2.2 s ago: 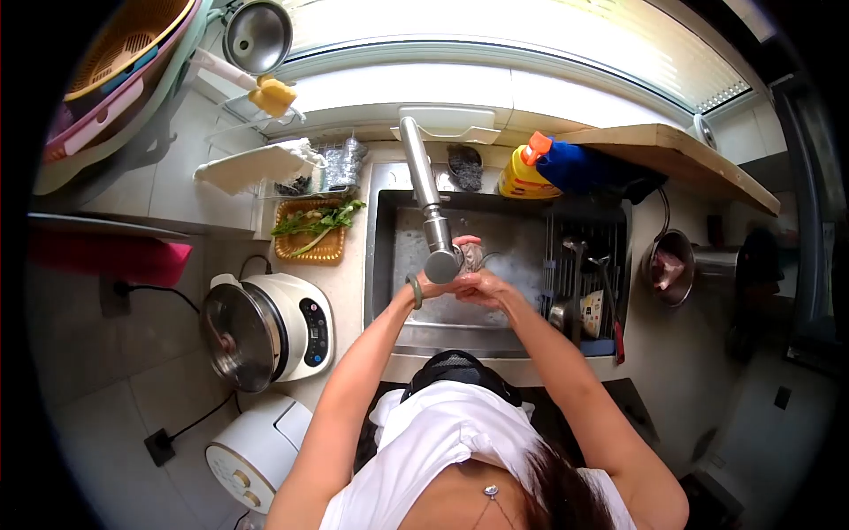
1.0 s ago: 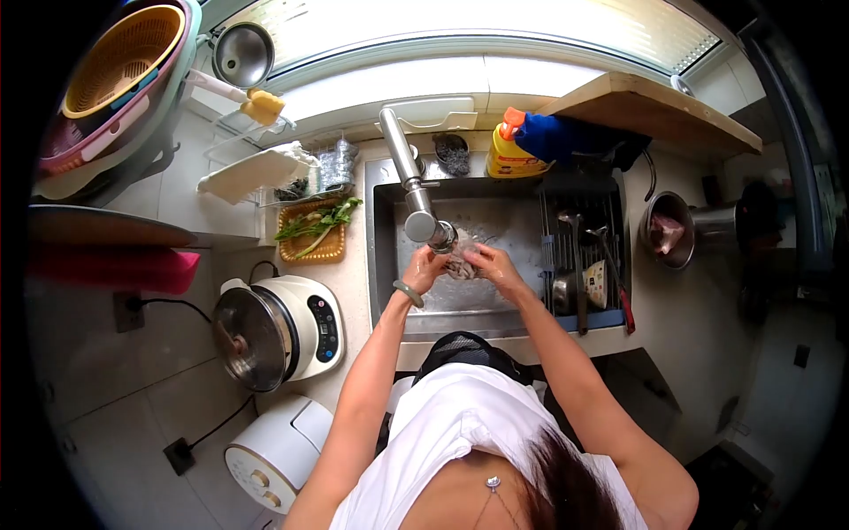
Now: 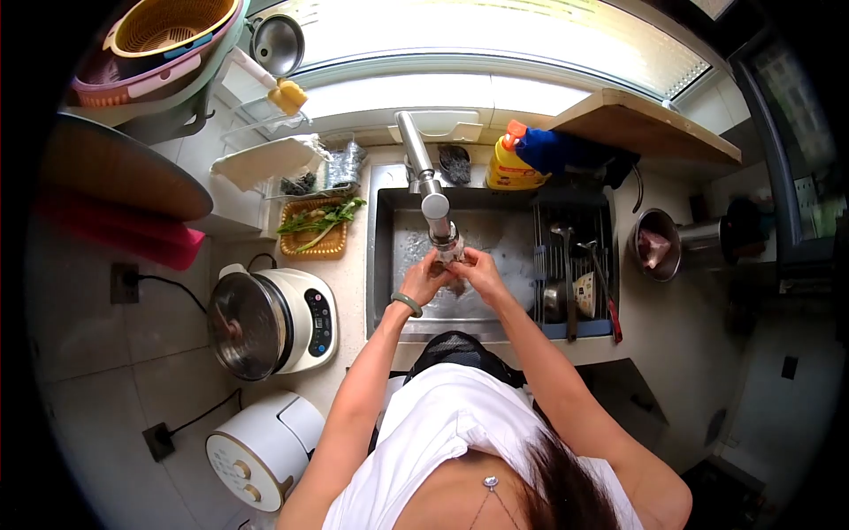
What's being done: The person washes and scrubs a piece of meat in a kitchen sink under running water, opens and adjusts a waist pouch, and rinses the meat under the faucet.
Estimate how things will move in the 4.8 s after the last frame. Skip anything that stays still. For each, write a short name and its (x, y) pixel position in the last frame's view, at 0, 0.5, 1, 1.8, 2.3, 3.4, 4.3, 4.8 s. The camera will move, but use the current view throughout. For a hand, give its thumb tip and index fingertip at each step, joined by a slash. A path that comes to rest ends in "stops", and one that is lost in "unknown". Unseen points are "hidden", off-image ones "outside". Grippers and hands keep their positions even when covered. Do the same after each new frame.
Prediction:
grey-beige dishcloth: (451, 264) (448, 258) (452, 263) (450, 262) (441, 272) (466, 287) (456, 284) (459, 280)
left hand: (451, 274)/(444, 257) (430, 256)/(433, 266) (415, 264)/(415, 264) (417, 278)/(414, 260) (432, 272)/(429, 264) (465, 316)/(470, 302) (449, 286)/(447, 278) (461, 306)/(454, 305)
right hand: (449, 264)/(448, 254) (466, 254)/(467, 257) (495, 248)/(488, 251) (493, 240)/(493, 244) (441, 180)/(428, 188) (466, 282)/(456, 283) (461, 286)/(463, 276) (458, 282)/(460, 278)

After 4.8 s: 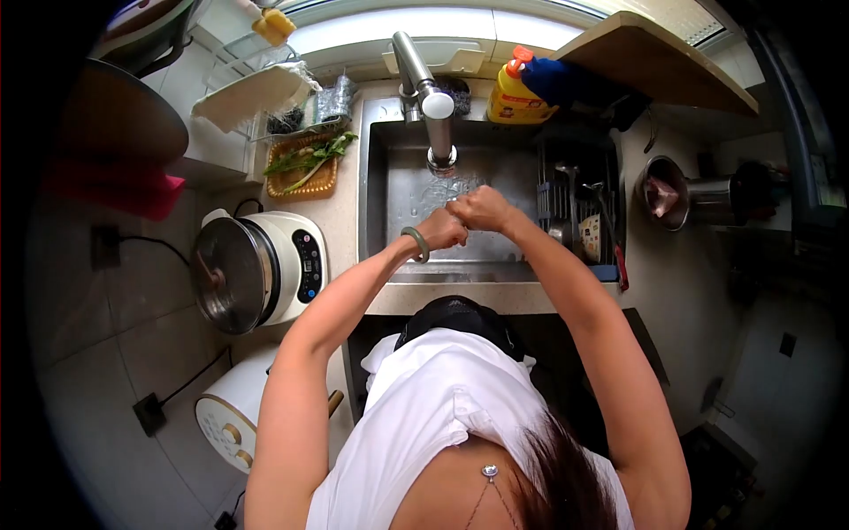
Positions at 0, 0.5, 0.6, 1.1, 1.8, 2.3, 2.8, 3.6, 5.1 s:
grey-beige dishcloth: (459, 212) (466, 215) (467, 224) (465, 216) (471, 200) (488, 187) (507, 196) (540, 163) (495, 219)
left hand: (462, 240)/(454, 240) (455, 227)/(463, 197) (454, 220)/(469, 207) (465, 223)/(459, 215) (471, 234)/(460, 197) (509, 197)/(506, 191) (515, 183)/(519, 183) (561, 110)/(568, 143) (478, 222)/(505, 213)
right hand: (458, 214)/(460, 210) (457, 237)/(470, 231) (453, 250)/(467, 237) (477, 216)/(473, 209) (472, 221)/(476, 214) (462, 240)/(478, 233) (471, 232)/(488, 229) (496, 259)/(518, 241) (475, 257)/(488, 247)

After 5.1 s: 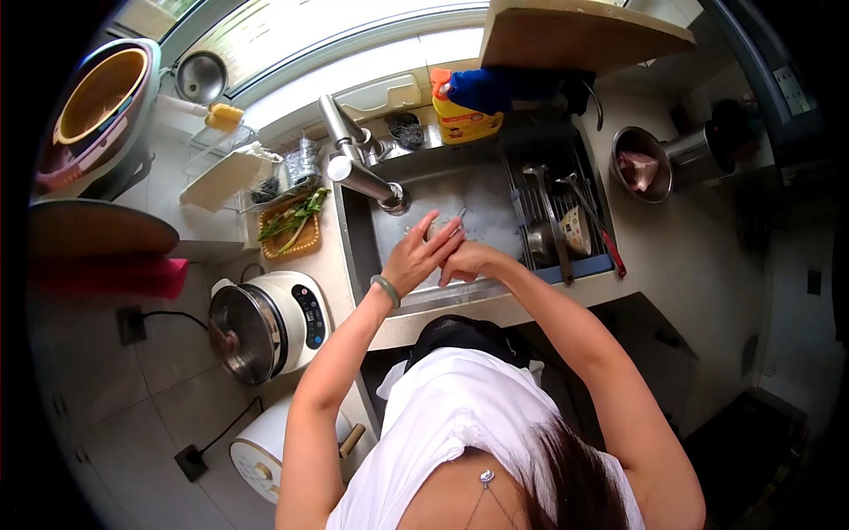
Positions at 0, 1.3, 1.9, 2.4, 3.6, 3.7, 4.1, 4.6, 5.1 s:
grey-beige dishcloth: (452, 242) (420, 239) (496, 261) (514, 347) (511, 360) (511, 364) (526, 306) stops
left hand: (434, 249)/(456, 236) (398, 242)/(398, 238) (446, 344)/(444, 334) (449, 398)/(446, 390) (454, 374)/(454, 370) (453, 379)/(454, 375) (445, 404)/(447, 400) stops
right hand: (445, 281)/(455, 270) (439, 225)/(436, 216) (485, 257)/(486, 244) (516, 359)/(507, 347) (510, 368)/(510, 362) (509, 373)/(511, 366) (519, 309)/(513, 294) (473, 361)/(489, 341) (470, 365)/(475, 339)

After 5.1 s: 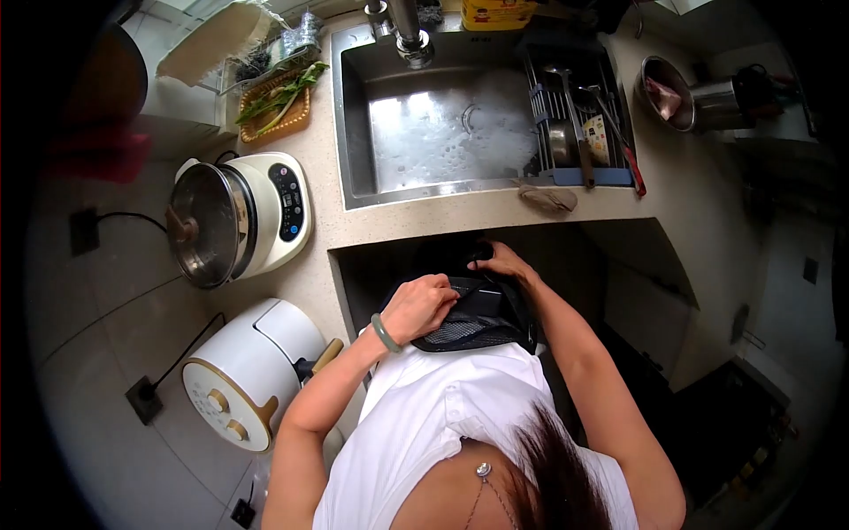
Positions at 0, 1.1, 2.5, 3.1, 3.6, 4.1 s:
small black device with white label: (479, 252) (506, 300) (496, 286) (499, 272) stops
left hand: (449, 304)/(452, 298) (483, 259)/(484, 252) (463, 279)/(450, 278) (405, 292)/(407, 286) (392, 275)/(390, 286) (404, 296)/(398, 289)
right hand: (473, 268)/(478, 242) (495, 323)/(536, 284) (544, 327)/(544, 322) (552, 315)/(550, 315) (400, 291)/(412, 285) (411, 269)/(421, 264)

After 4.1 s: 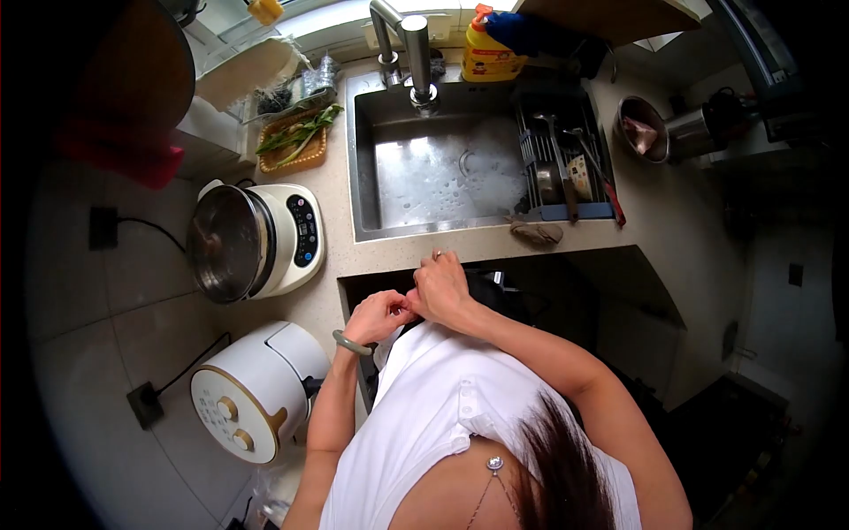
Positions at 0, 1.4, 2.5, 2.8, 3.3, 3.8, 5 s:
grey-beige dishcloth: (536, 233) (536, 233) (536, 233) (536, 233) (536, 233) (492, 183) (451, 158)
left hand: (412, 315)/(406, 310) (536, 321)/(528, 309) (537, 320)/(538, 313) (535, 299)/(528, 294) (515, 276)/(499, 276) (491, 184)/(483, 171) (405, 113)/(403, 119)
right hand: (419, 290)/(427, 286) (543, 331)/(544, 324) (535, 333)/(537, 327) (532, 332)/(534, 329) (545, 302)/(548, 298) (515, 181)/(507, 175) (480, 105)/(464, 110)

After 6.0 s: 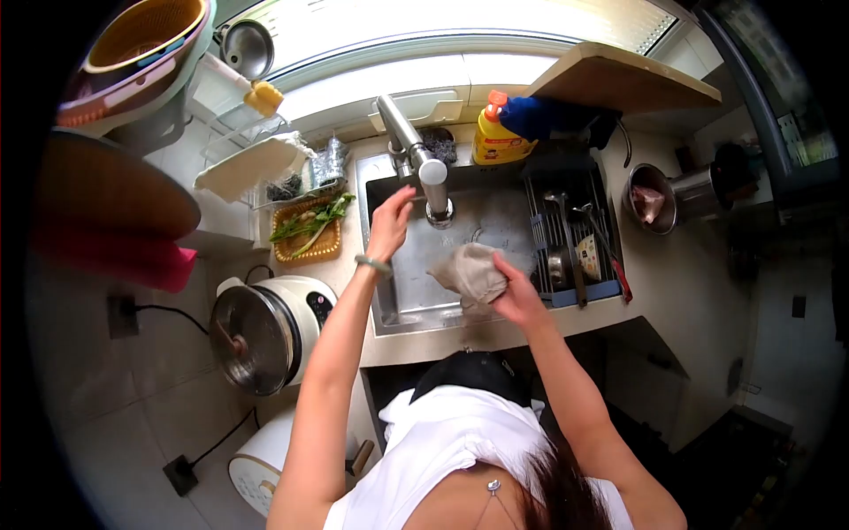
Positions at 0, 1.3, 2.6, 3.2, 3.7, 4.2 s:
grey-beige dishcloth: (472, 274) (475, 240) (453, 233) (455, 225) (452, 235) hidden
left hand: (410, 205)/(411, 192) (481, 241)/(476, 239) (432, 225)/(431, 221) (460, 223)/(450, 213) (456, 218)/(449, 204) (461, 220)/(454, 201)
right hand: (499, 253)/(477, 252) (457, 218)/(442, 226) (470, 224)/(462, 223) (462, 222)/(450, 218) (459, 225)/(446, 221) (464, 212)/(447, 211)

